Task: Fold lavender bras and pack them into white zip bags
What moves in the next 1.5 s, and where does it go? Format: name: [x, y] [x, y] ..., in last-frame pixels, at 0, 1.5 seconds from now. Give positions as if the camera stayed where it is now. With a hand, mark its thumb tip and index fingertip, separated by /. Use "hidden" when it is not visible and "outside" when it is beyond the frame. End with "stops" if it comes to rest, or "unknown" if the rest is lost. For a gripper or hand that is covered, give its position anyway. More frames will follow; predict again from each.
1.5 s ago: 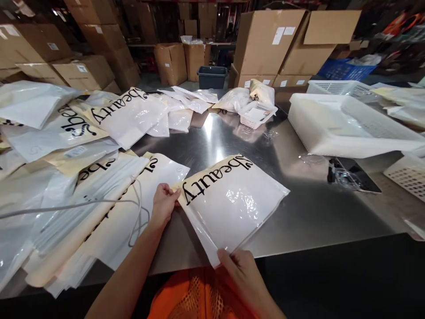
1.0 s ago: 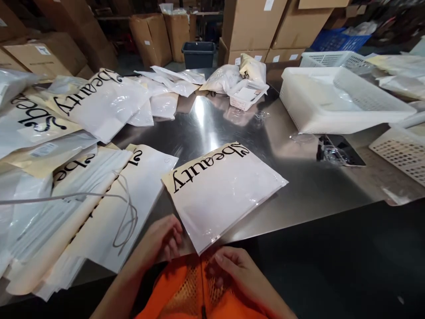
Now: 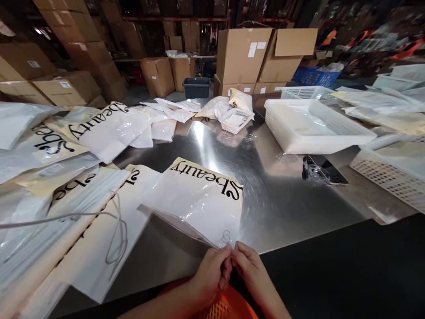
white zip bag with black lettering: [196, 202] [218, 228]
left hand: [235, 239]/[229, 270] [196, 236]/[200, 215]
right hand: [225, 247]/[230, 263] [274, 257]/[288, 287]

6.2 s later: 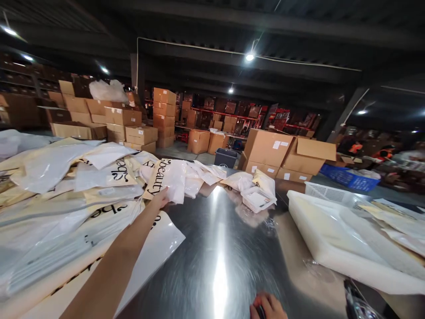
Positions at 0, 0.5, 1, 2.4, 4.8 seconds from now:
white zip bag with black lettering: hidden hidden [192, 212] [239, 303] outside

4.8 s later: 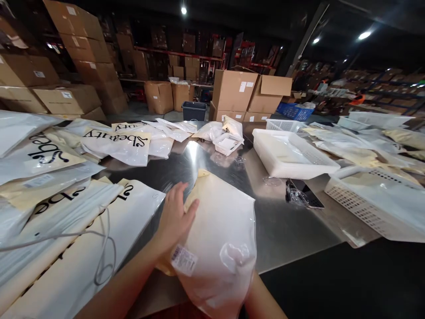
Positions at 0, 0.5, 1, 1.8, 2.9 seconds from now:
white zip bag with black lettering: [216, 244] [194, 226] [191, 240] [199, 244] [199, 244]
lavender bra: hidden [262, 219] [224, 221] [212, 236] [206, 234]
clear plastic bra insert: hidden [280, 202] [236, 219] [211, 222] [214, 204]
left hand: [195, 201]/[189, 188] [163, 201]/[165, 204] [196, 251]/[197, 250] [192, 228]/[198, 222] [192, 181]/[192, 182]

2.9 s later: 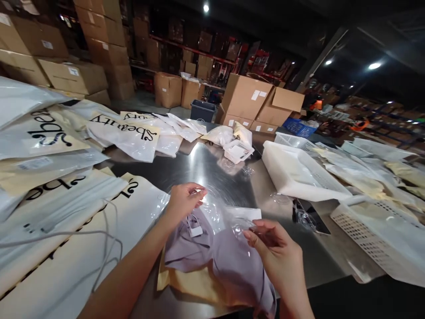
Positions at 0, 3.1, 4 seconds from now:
lavender bra: [219, 254] [216, 251] [213, 247]
clear plastic bra insert: [226, 219] [210, 216] [210, 216]
left hand: [207, 191]/[206, 191] [195, 270]/[209, 256] [123, 238]/[124, 237]
right hand: [245, 231]/[253, 224] [248, 308]/[263, 308] unknown

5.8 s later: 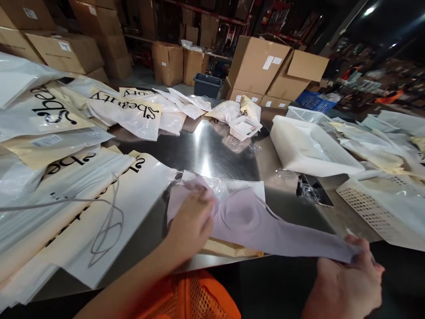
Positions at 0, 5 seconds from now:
white zip bag with black lettering: [218, 226] [210, 193]
left hand: [205, 214]/[208, 202] [188, 241]/[184, 267]

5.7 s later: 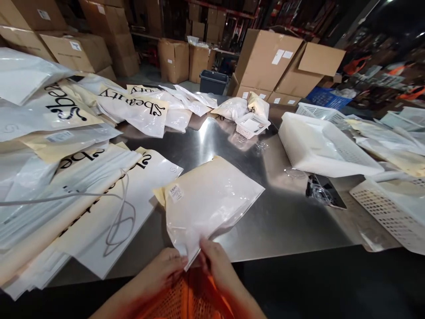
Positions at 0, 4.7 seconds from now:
white zip bag with black lettering: [139, 112] [128, 110]
right hand: [205, 232]/[205, 261] [170, 116]/[175, 114]

